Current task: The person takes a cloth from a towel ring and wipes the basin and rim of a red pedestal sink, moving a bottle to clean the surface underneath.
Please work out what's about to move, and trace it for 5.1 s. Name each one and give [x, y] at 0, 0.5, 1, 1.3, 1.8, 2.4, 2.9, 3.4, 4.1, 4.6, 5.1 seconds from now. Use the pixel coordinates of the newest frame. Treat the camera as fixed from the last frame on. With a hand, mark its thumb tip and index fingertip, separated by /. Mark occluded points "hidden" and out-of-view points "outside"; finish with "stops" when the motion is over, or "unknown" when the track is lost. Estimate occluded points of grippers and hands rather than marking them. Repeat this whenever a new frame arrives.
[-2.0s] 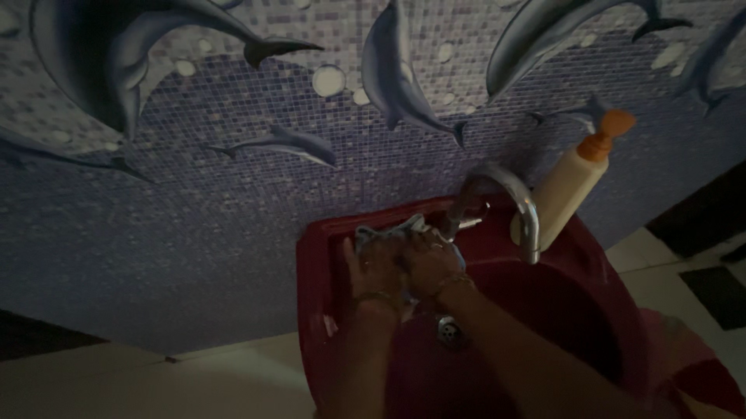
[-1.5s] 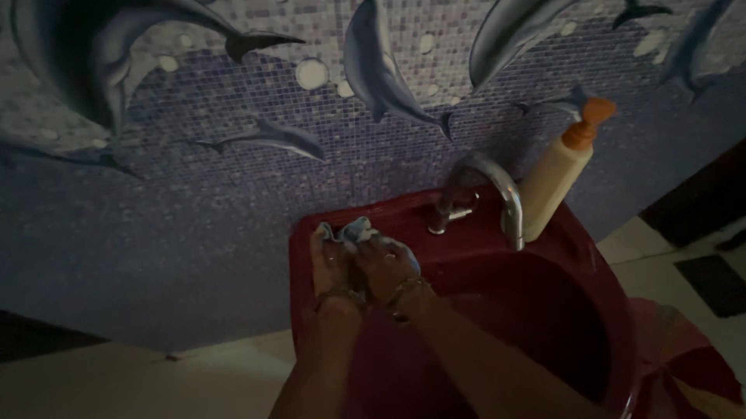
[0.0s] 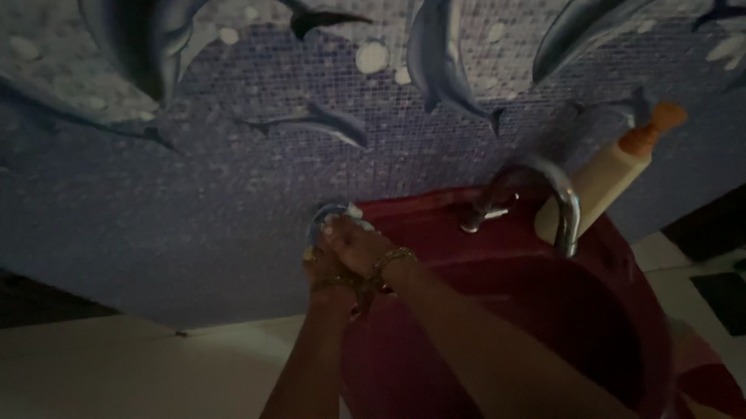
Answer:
blue and white patterned cloth: [336, 228] [333, 253] [342, 308] [368, 296] [380, 272] [393, 260] [400, 257] [406, 250] [426, 249] [398, 261] [417, 249]
left hand: [372, 276]/[340, 233] [375, 306]/[336, 256] [325, 327]/[311, 292] [349, 259]/[344, 250] [361, 212]/[349, 237] [361, 223]/[341, 253] [357, 251]/[337, 250] [351, 255]/[331, 238] [352, 257]/[330, 237] [358, 263]/[335, 234] [356, 261]/[329, 227]
right hand: [325, 226]/[332, 217] [327, 262]/[329, 245] [333, 302]/[347, 264] [338, 340]/[339, 284] [331, 301]/[367, 239] [376, 279]/[375, 240] [381, 269]/[368, 237] [384, 269]/[392, 234] [408, 254]/[410, 225] [362, 281]/[376, 241] [394, 273]/[405, 230]

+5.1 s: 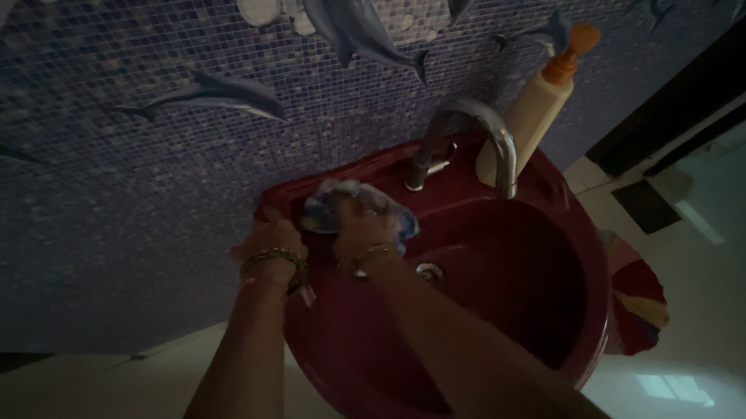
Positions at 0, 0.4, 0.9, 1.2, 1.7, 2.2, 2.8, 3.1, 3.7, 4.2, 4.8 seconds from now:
blue and white patterned cloth: [361, 218] [350, 231] [344, 229] [348, 230] [365, 216] [368, 196] [331, 208] [338, 215] [304, 237] [307, 278] [339, 328]
left hand: [300, 243]/[263, 213] [303, 238]/[265, 212] [300, 237]/[274, 220] [298, 236]/[267, 215] [300, 239]/[270, 221] [280, 244]/[265, 224] [288, 238]/[265, 216] [290, 237]/[270, 221] [262, 257]/[274, 249] [256, 292]/[264, 274] [337, 329]/[312, 299]
right hand: [343, 247]/[346, 201] [337, 264]/[326, 239] [298, 258]/[301, 198] [332, 256]/[321, 224] [359, 251]/[348, 207] [357, 215]/[365, 168] [329, 251]/[313, 201] [334, 247]/[319, 205] [278, 263]/[270, 234] [289, 327]/[276, 284] [316, 402]/[302, 339]

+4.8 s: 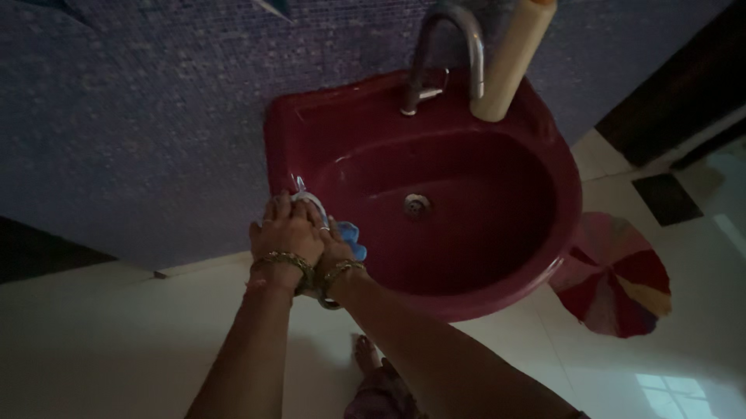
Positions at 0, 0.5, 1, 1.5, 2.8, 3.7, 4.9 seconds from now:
blue and white patterned cloth: [323, 235] [329, 243] [335, 242] [365, 275] [368, 280] [468, 289] [508, 271]
left hand: [320, 231]/[302, 205] [321, 235]/[304, 206] [331, 231]/[318, 210] [387, 264]/[377, 249] [317, 323]/[351, 270] [449, 327]/[434, 295] [480, 299]/[478, 272]
right hand: [292, 292]/[290, 241] [289, 294]/[286, 234] [308, 289]/[329, 271] [367, 338]/[376, 299] [362, 328]/[350, 282] [465, 324]/[458, 294] [501, 306]/[497, 263]

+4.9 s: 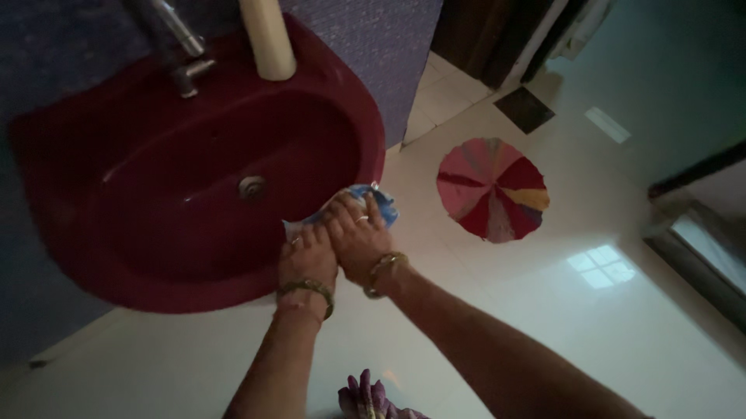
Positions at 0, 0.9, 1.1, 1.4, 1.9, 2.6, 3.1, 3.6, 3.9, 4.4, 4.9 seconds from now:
blue and white patterned cloth: [344, 215] [249, 275] [263, 277] [282, 251] [277, 247] [260, 217] [264, 236] [243, 206] [234, 204] [251, 200] [250, 238]
left hand: [330, 252]/[319, 228] [218, 319]/[210, 263] [229, 299]/[207, 256] [215, 263]/[200, 260] [190, 231]/[190, 251] [187, 231]/[190, 261] [180, 231]/[185, 255] [181, 233]/[184, 253] [177, 232]/[184, 251] [174, 231]/[181, 258] [179, 225]/[180, 223]
right hand: [346, 251]/[328, 212] [214, 335]/[213, 305] [258, 308]/[264, 279] [250, 290]/[256, 260] [274, 271]/[274, 239] [224, 256]/[222, 230] [246, 264]/[248, 235] [218, 248]/[201, 211] [224, 246]/[198, 204] [218, 228]/[237, 193] [220, 270]/[234, 239]

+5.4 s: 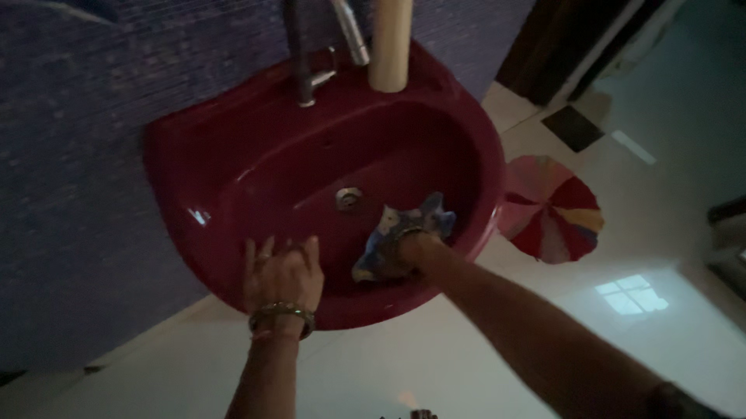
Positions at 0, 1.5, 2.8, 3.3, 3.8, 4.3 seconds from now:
blue and white patterned cloth: [402, 237] [388, 271] [476, 187] [474, 153] [463, 130] [471, 158]
left hand: [314, 238]/[299, 270] [312, 239]/[300, 286] [326, 259]/[313, 281] [441, 245]/[419, 269] [452, 242]/[431, 260] [429, 227]/[408, 206]
right hand: [386, 276]/[390, 250] [362, 324]/[356, 299] [441, 221]/[467, 163] [449, 210]/[463, 132] [448, 183]/[447, 108] [447, 213]/[455, 161]

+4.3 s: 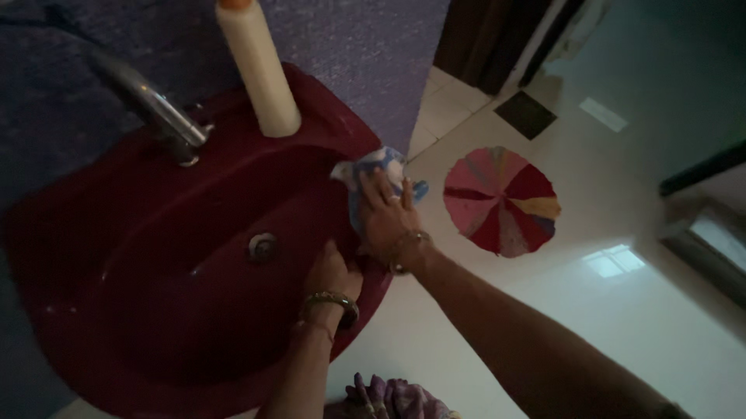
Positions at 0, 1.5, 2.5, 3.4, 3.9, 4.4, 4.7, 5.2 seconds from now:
blue and white patterned cloth: [378, 192] [298, 254] [336, 226] [310, 231] [286, 225] [296, 191] [262, 204] [215, 245]
left hand: [350, 267]/[330, 245] [338, 255]/[319, 225] [344, 232]/[349, 201] [306, 241]/[329, 228] [262, 243]/[275, 229] [264, 202]/[300, 181] [206, 241]/[272, 200] [154, 299]/[224, 255]
right hand: [359, 254]/[363, 196] [319, 277]/[334, 255] [319, 273]/[336, 262] [318, 272]/[334, 261] [328, 269]/[342, 264] [332, 271]/[347, 262] [334, 270]/[350, 262] [338, 268]/[353, 260]

